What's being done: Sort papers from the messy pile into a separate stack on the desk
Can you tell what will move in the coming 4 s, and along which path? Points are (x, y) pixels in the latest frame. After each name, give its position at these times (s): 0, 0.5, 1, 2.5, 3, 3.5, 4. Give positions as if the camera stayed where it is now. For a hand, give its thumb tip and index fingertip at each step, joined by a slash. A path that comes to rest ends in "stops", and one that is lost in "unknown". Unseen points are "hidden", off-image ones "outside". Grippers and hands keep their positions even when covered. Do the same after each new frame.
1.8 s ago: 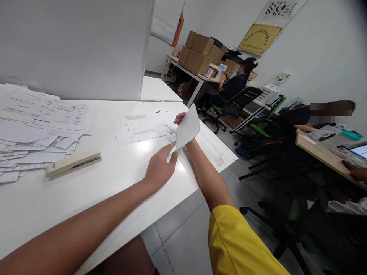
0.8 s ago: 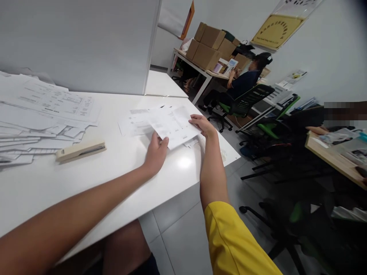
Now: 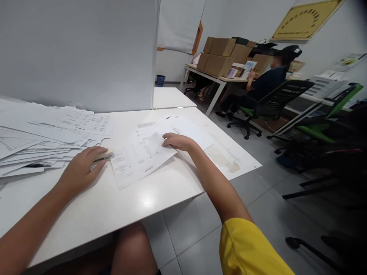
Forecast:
cream stapler: (100, 157) (102, 158) (103, 158) (109, 177) (113, 180) (123, 182) (122, 183)
printed sheets with tables: (142, 158) (140, 155) (135, 158) hidden (2, 145) stops
sheets with oval stamp: hidden hidden hidden (182, 139) (182, 139) (190, 133) (194, 130)
left hand: (105, 160)/(107, 150) (103, 159)/(107, 152) (103, 159)/(107, 153) (104, 177)/(107, 177) (107, 172)/(105, 180) (118, 173)/(117, 179) (117, 171)/(120, 177)

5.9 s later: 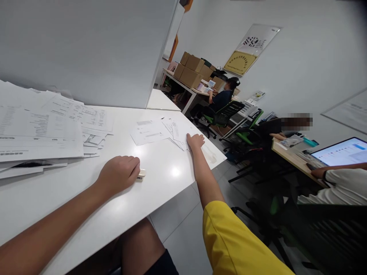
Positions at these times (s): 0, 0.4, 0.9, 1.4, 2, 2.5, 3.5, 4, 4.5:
cream stapler: (140, 174) (140, 174) (141, 174) (140, 175) (120, 169) (120, 169) (120, 169) (130, 167) (133, 162)
sheets with oval stamp: (186, 130) (187, 130) (193, 125) (188, 138) (170, 188) (174, 186) (149, 165) (163, 172) (164, 182)
left hand: (135, 165)/(135, 171) (136, 165)/(135, 170) (135, 165)/(134, 171) (135, 164)/(133, 171) (160, 211)/(159, 170) (147, 201)/(165, 206) (137, 174)/(127, 148) (127, 162)/(137, 156) (133, 166)/(126, 166)
right hand: (189, 134)/(194, 136) (190, 134)/(195, 135) (202, 130)/(202, 130) unknown

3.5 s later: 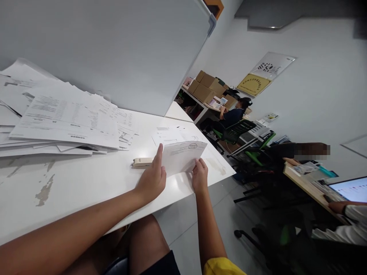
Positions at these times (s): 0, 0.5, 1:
cream stapler: (143, 163) (153, 162) (155, 159)
sheets with oval stamp: (182, 157) (180, 170) (180, 180)
left hand: (162, 167)/(160, 143) (153, 156)/(161, 153) (157, 161)/(149, 161)
right hand: (195, 159)/(190, 158) (196, 176)/(194, 172) (200, 185)/(198, 180)

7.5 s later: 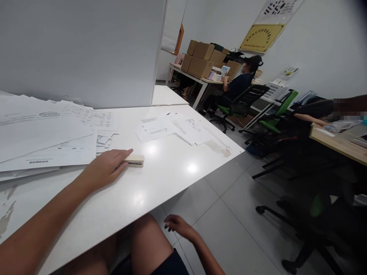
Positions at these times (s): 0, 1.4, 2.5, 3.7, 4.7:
cream stapler: (131, 160) (129, 158) (129, 159) (122, 157) (122, 157)
sheets with handwritten notes: (194, 128) (194, 128) (191, 126) (176, 179) (173, 194)
left hand: (126, 162)/(131, 151) (125, 161)/(130, 150) (126, 161)/(129, 150) (149, 202)/(159, 180) (152, 206)/(164, 182)
right hand: (163, 220)/(164, 222) (192, 139)/(192, 136) (200, 136)/(197, 136) (220, 182)/(205, 180) (201, 198)/(200, 187)

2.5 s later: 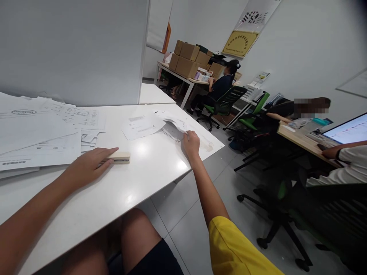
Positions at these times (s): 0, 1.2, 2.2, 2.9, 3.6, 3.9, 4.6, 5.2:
cream stapler: (117, 157) (109, 156) (109, 156) (109, 156) (109, 156) (109, 156) (120, 158) (122, 157)
sheets with handwritten notes: (177, 125) (162, 173) (159, 186) (168, 166) (160, 178) (164, 167) (153, 174) (145, 175)
left hand: (114, 159)/(117, 149) (137, 197)/(147, 176) (139, 200)/(151, 177) (137, 180)/(133, 148) (133, 178)/(139, 165) (127, 171)/(133, 159) (115, 158)/(122, 151) (120, 161)/(125, 151)
right hand: (186, 134)/(183, 134) (203, 175)/(191, 174) (186, 190)/(186, 181) (202, 176)/(206, 174) (184, 180)/(180, 179) (187, 179)/(186, 179) (177, 182)/(176, 175) (170, 181)/(169, 174)

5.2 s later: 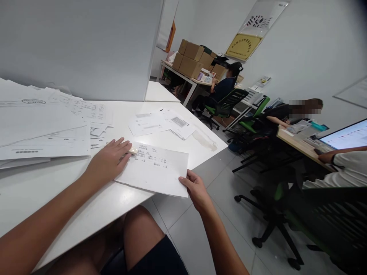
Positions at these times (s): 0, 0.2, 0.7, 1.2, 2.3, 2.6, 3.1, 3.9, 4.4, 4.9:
cream stapler: (130, 151) (130, 151) (121, 149) (128, 149) (124, 145) (125, 143) (125, 143) (120, 144) stops
sheets with handwritten notes: (155, 169) (155, 169) (158, 172) (166, 123) (78, 111) stops
sheets with gray text box: (179, 124) (179, 124) (179, 124) hidden (189, 130) (192, 136) (188, 145) (161, 166) stops
handwritten sheet with small corner code: hidden hidden hidden hidden hidden hidden (191, 128) (195, 142) (195, 138) (244, 143)
left hand: (129, 155)/(133, 145) (129, 155)/(133, 146) (134, 163)/(133, 147) (127, 159)/(131, 143) (123, 154)/(130, 136) (122, 154)/(130, 135) (122, 152)/(131, 134) (136, 166)/(144, 158) (133, 160)/(135, 164) (129, 168)/(128, 171)
right hand: (178, 176)/(176, 170) (179, 176)/(176, 169) (178, 174)/(174, 169) (183, 137)/(180, 131) (191, 142)/(192, 140) (197, 148)/(195, 148) (207, 160)/(200, 161) (207, 165)/(202, 164) (221, 153)/(215, 153) (279, 181)/(264, 175)

